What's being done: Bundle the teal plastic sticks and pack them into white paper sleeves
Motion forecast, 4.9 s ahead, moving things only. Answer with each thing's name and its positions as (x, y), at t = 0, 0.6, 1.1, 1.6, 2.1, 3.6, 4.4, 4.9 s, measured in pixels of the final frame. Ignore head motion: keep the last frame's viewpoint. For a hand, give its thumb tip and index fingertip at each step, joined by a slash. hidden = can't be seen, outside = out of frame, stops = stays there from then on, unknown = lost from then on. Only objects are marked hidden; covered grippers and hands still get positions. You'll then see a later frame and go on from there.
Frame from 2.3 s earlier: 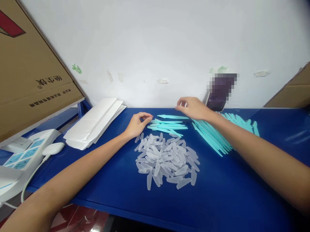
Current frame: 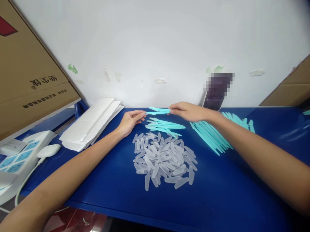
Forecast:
bundle of teal plastic sticks: (165, 126) (165, 126) (165, 126) (165, 126) (165, 126) (163, 126) (162, 118) (251, 133)
pair of teal plastic sticks: (161, 111) (160, 110) (164, 109) (166, 107) (161, 112) hidden hidden hidden
clear plastic cap: (147, 113) (149, 118) (153, 115) (156, 114) hidden hidden hidden hidden
clear plastic cap: hidden hidden (151, 136) (153, 135) (148, 115) hidden hidden hidden
left hand: (146, 114)/(146, 113) (148, 118)/(148, 118) (153, 135)/(151, 133) (154, 136)/(153, 136) (148, 116)/(147, 115) (151, 120)/(153, 116) (113, 114)/(102, 106) (103, 110)/(92, 102)
right hand: (169, 112)/(173, 117) (162, 110)/(163, 114) (172, 109)/(175, 113) (173, 106)/(173, 110) (169, 109)/(168, 113) (164, 125)/(166, 121) (162, 121)/(163, 119) (221, 132)/(236, 144)

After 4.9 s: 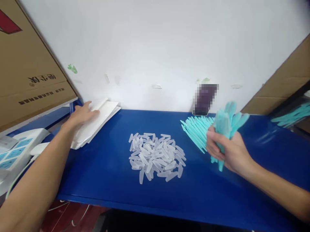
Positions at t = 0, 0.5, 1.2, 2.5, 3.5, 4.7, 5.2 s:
bundle of teal plastic sticks: (225, 132) (252, 180) (199, 168) hidden hidden hidden hidden
white paper sleeve: (88, 121) hidden (120, 173) outside (257, 129) stops
bundle of teal plastic sticks: hidden hidden hidden hidden (195, 133) (152, 120) (152, 120)
left hand: (101, 110)/(90, 102) (65, 71)/(90, 64) (112, 159)/(140, 135) (286, 207)/outside (140, 114)/(142, 116) (143, 119)/(147, 116) (142, 123)/(143, 121)
right hand: (204, 131)/(215, 141) (215, 171)/(228, 189) (205, 171)/(208, 174) outside (193, 137)/(206, 140) (159, 120)/(157, 119) (162, 120)/(157, 117)

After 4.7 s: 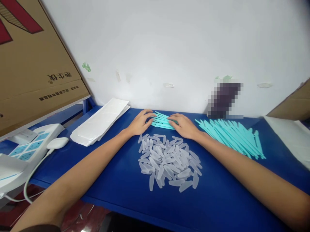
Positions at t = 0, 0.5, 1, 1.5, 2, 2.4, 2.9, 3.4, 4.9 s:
left hand: (153, 119)/(157, 117) (152, 124)/(153, 122) (150, 126)/(155, 124) (156, 130)/(163, 129) (155, 132)/(159, 130) (155, 130)/(161, 125) (155, 130)/(161, 127) (156, 132)/(161, 127) (153, 127)/(160, 122)
right hand: (170, 121)/(167, 120) (173, 121)/(167, 118) (168, 127)/(166, 129) (169, 127)/(165, 128) (168, 128)/(166, 129) (168, 126)/(165, 128) (169, 126)/(166, 129) (169, 127)/(163, 125) (170, 124)/(165, 122)

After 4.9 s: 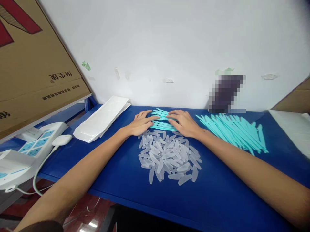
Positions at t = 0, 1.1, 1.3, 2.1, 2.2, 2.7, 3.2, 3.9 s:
bundle of teal plastic sticks: (163, 120) (164, 120) (164, 120) (164, 120) (163, 121) (163, 120) (163, 120) (167, 124)
right hand: (169, 119)/(165, 118) (173, 119)/(172, 121) (173, 119)/(171, 121) (173, 119)/(168, 121) (173, 120)/(168, 121) (172, 119)/(167, 119) (172, 116)/(167, 116) (181, 122)/(185, 120)

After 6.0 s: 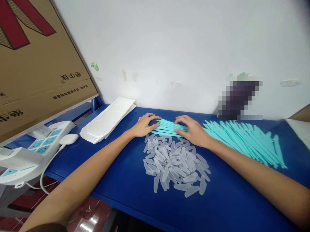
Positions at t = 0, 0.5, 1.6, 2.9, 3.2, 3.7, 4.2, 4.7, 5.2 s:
teal plastic stick: hidden hidden hidden hidden hidden hidden (164, 135) (164, 132) (171, 119)
left hand: (159, 124)/(161, 118) (159, 126)/(160, 118) (154, 125)/(161, 124) (153, 122)/(159, 119) (152, 122)/(156, 120) (149, 135)/(141, 135) (148, 125)/(151, 125) (149, 131)/(147, 131) (150, 125)/(147, 125)
right hand: (176, 129)/(174, 125) (175, 130)/(171, 131) (176, 128)/(173, 129) (176, 127)/(172, 125) (177, 126)/(172, 123) (174, 134)/(175, 135) (174, 135)/(176, 137) (174, 134)/(177, 136) (181, 124)/(183, 127)

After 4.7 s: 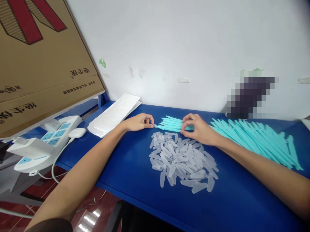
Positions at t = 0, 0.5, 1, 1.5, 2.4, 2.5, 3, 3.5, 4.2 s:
bundle of teal plastic sticks: (172, 124) (179, 123) stops
teal plastic stick: (170, 129) (178, 116) (175, 119) (175, 121) (168, 110) (173, 111) (179, 114) stops
teal plastic stick: hidden hidden hidden hidden hidden hidden hidden (180, 120) (187, 109)
clear plastic cap: (155, 126) (156, 121) (156, 117) (161, 120) (156, 111) (161, 110) (168, 112) stops
clear plastic cap: hidden hidden hidden hidden hidden hidden hidden (170, 132) (166, 127)
left hand: (155, 127)/(153, 127) (156, 121)/(153, 121) (155, 117)/(154, 116) (160, 119)/(159, 119) (156, 111)/(156, 111) (160, 110)/(160, 110) (163, 112)/(160, 117) (170, 132)/(169, 134) (166, 125)/(168, 126)
right hand: (180, 131)/(183, 133) (188, 121)/(190, 124) (186, 121)/(186, 124) (184, 123)/(185, 126) (188, 124)/(187, 124) (186, 127)/(186, 128) (184, 128)/(184, 128) (189, 122)/(188, 124) (194, 114)/(191, 116)

